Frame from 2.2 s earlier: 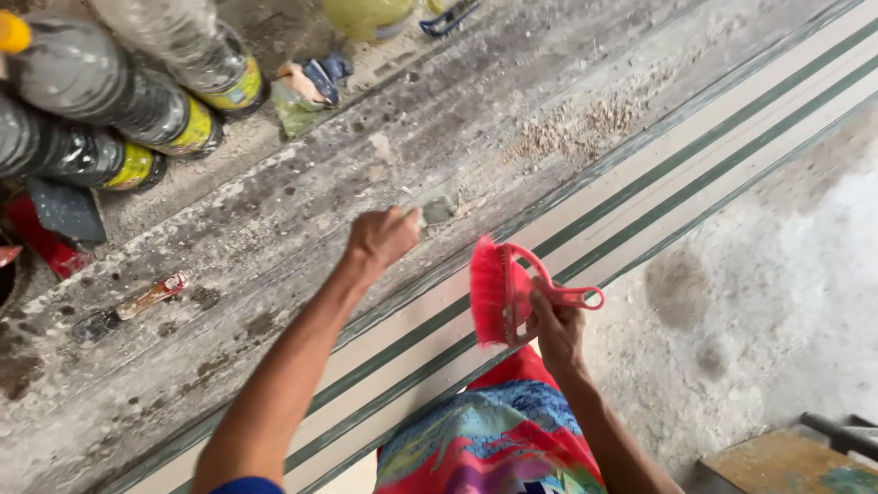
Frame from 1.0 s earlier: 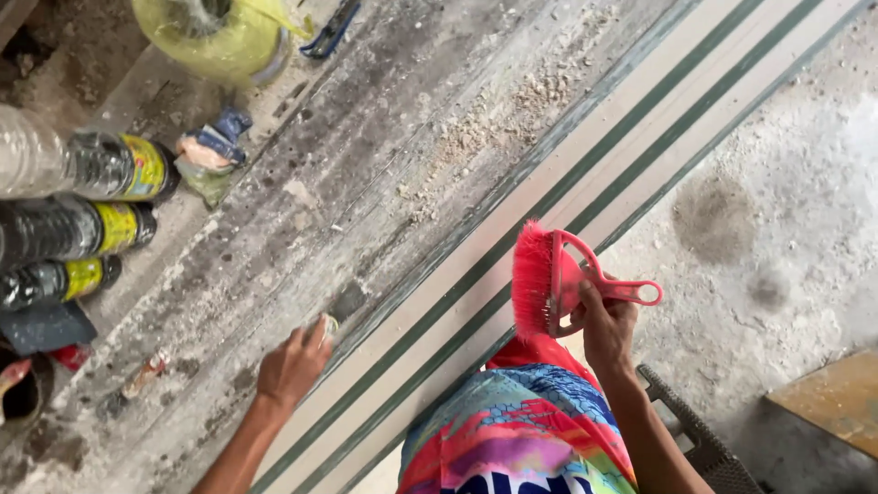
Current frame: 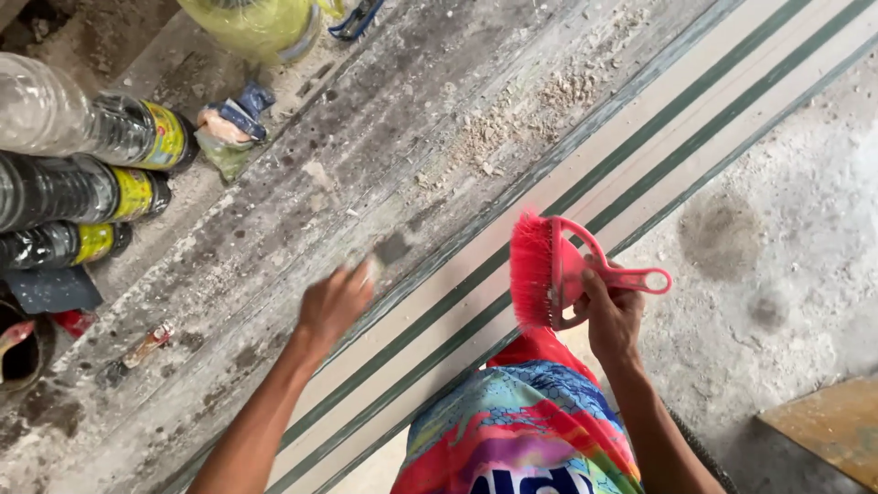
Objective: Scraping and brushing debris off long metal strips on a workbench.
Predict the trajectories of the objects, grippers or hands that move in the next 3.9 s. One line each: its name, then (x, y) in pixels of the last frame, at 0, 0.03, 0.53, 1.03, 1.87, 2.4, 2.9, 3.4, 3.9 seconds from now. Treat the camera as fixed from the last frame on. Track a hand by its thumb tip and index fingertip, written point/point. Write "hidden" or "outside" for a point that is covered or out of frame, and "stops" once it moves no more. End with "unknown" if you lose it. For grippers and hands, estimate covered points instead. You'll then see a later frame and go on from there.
red hand brush: (565, 273) (568, 275) (557, 271) (446, 246) (511, 107) (598, 70) (430, 292) (665, 94) (658, 189)
metal scraper with yellow-grey handle: (375, 262) (359, 277) (333, 300) (318, 309) (277, 374) (286, 354) (290, 332) (374, 250) (478, 135)
left hand: (367, 283)/(368, 265) (350, 299)/(351, 286) (332, 319)/(330, 295) (323, 334)/(313, 311) (287, 395)/(267, 381) (297, 375)/(275, 362) (302, 354)/(280, 337) (369, 270)/(366, 250) (465, 158)/(466, 145)
right hand: (586, 270)/(586, 267) (588, 271)/(587, 268) (581, 266)/(577, 273) (463, 243)/(463, 235) (543, 100)/(531, 116) (624, 34)/(636, 31) (455, 259)/(448, 263) (704, 74)/(692, 97) (691, 185)/(693, 174)

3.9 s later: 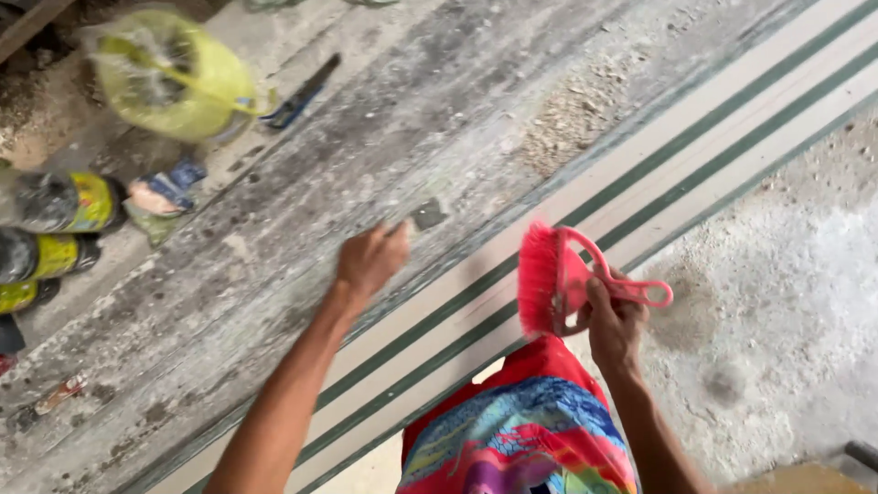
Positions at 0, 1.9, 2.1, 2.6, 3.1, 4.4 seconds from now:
red hand brush: (568, 281) (574, 193) (732, 91) (403, 336) (449, 255) (626, 184)
metal scraper with yellow-grey handle: (409, 225) (314, 363) (328, 381) (297, 397) (273, 420) (327, 349)
left hand: (397, 247)/(398, 234) (327, 388)/(306, 380) (341, 400)/(319, 391) (315, 412)/(292, 405) (293, 432)/(270, 436) (343, 364)/(324, 357)
right hand: (595, 280)/(598, 268) (586, 167)/(578, 170) (740, 80)/(742, 102) (425, 313)/(414, 306) (485, 261)/(479, 243) (656, 165)/(660, 160)

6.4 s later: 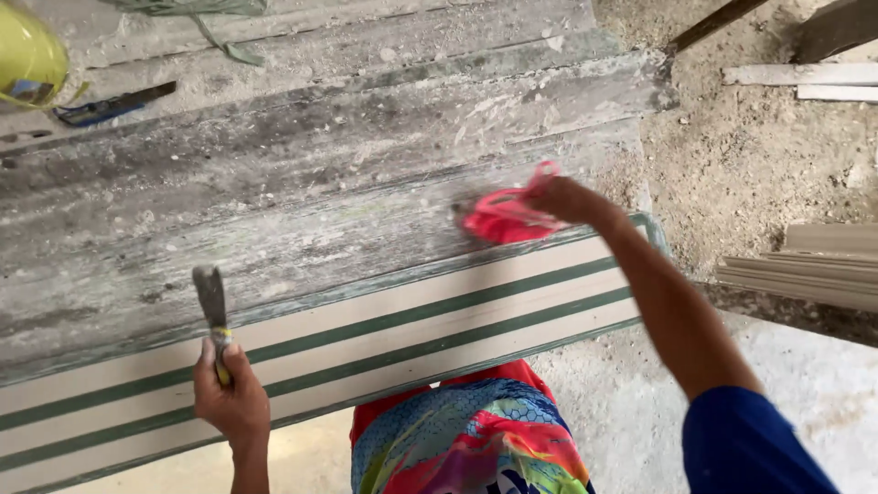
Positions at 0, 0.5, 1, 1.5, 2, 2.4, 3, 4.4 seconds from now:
red hand brush: (510, 214) (680, 160) (599, 150) (482, 250) (706, 206) (575, 314) (461, 309) (379, 242)
metal scraper with yellow-grey handle: (219, 329) (318, 367) (347, 352) (351, 339) (356, 348) (379, 312) (356, 328) outside
left hand: (230, 350)/(213, 341) (335, 387)/(316, 379) (361, 372)/(343, 365) (366, 358)/(343, 348) (370, 364)/(349, 353) (389, 336)/(370, 320) (370, 347)/(348, 335) outside
right hand: (537, 200)/(528, 202) (690, 164)/(687, 166) (620, 140)/(615, 146) (509, 240)/(507, 245) (713, 211)/(713, 207) (568, 300)/(553, 292) (486, 296)/(487, 300) (397, 252)/(411, 246)

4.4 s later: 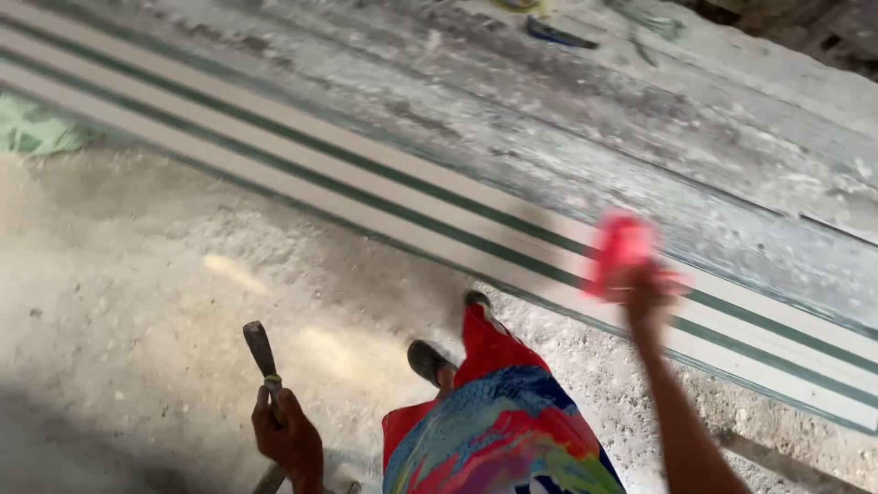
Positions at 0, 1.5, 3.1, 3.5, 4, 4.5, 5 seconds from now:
red hand brush: (624, 258) (351, 176) (337, 135) outside (64, 111) outside outside
metal scraper with yellow-grey handle: (270, 377) outside outside outside outside outside outside
left hand: (283, 395)/(271, 388) outside outside outside outside outside outside
right hand: (636, 275)/(649, 278) (341, 188)/(346, 185) (317, 151)/(324, 157) outside/(1, 95) (52, 126)/(61, 118) outside outside/(9, 40)

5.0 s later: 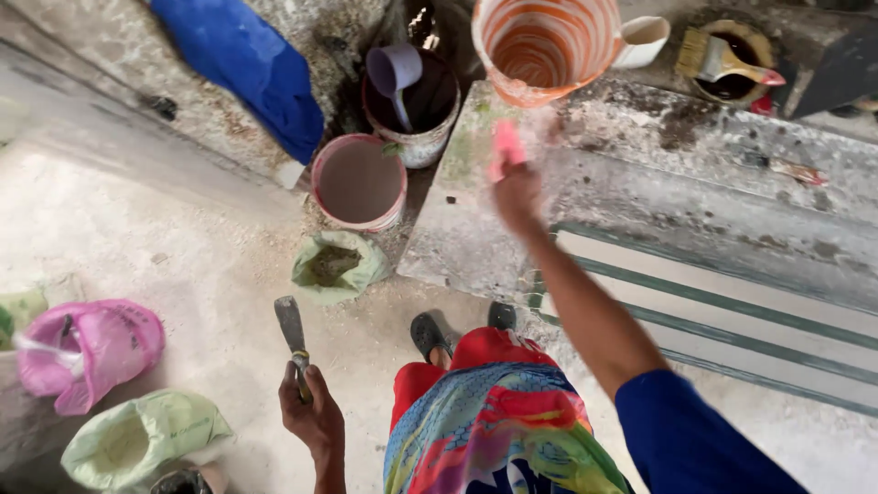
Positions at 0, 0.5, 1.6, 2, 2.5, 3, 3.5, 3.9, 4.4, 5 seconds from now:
red hand brush: (508, 148) (366, 244) (449, 253) (455, 226) (445, 278) (459, 268) (472, 227) (547, 170) (415, 319) (692, 309)
metal scraper with yellow-grey handle: (299, 355) (284, 345) (335, 346) (343, 338) (425, 306) (423, 313) (430, 306) (392, 343) (326, 324) (481, 232)
left hand: (310, 372)/(295, 363) (297, 365)/(283, 357) (346, 362)/(333, 354) (370, 351)/(358, 340) (448, 302)/(441, 293) (443, 313)/(441, 307) (431, 308)/(447, 311) (397, 344)/(413, 345) (327, 334)/(342, 334) (452, 262)/(433, 253)
right hand: (501, 174)/(501, 164) (384, 253)/(378, 251) (448, 264)/(444, 259) (480, 249)/(485, 240) (471, 276)/(489, 284) (475, 255)/(492, 265) (488, 244)/(497, 242) (546, 194)/(559, 197) (440, 321)/(451, 332) (707, 329)/(689, 326)

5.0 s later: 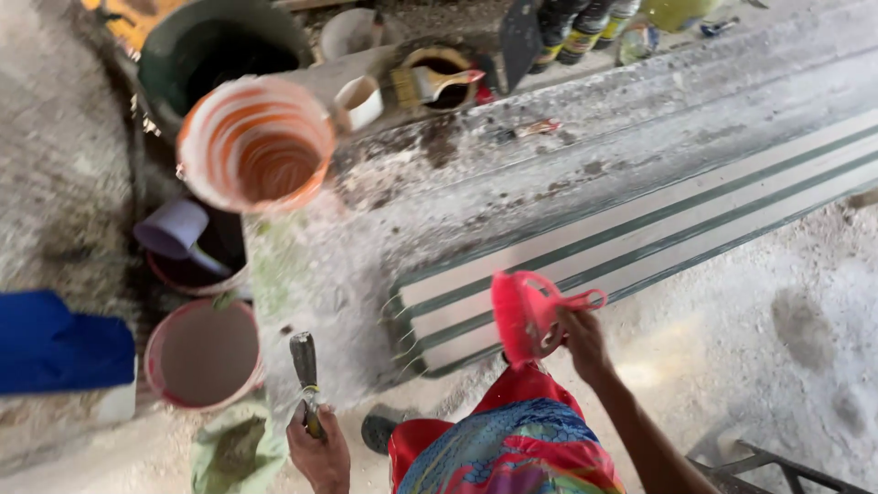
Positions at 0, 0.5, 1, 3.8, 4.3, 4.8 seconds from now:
red hand brush: (532, 316) (692, 62) outside outside stops
metal scraper with yellow-grey handle: (309, 390) (592, 138) outside outside stops
long green-and-white striped strip mold: (727, 210) (727, 210) (727, 210) (739, 174) (700, 154) (704, 161)
left hand: (326, 408)/(306, 409) (481, 268)/(465, 258) (519, 100)/(516, 89) unknown
right hand: (565, 309)/(553, 314) (627, 145)/(619, 148) (648, 132)/(646, 138) (704, 203)/(674, 217) (718, 156)/(703, 166) (718, 156)/(702, 167)

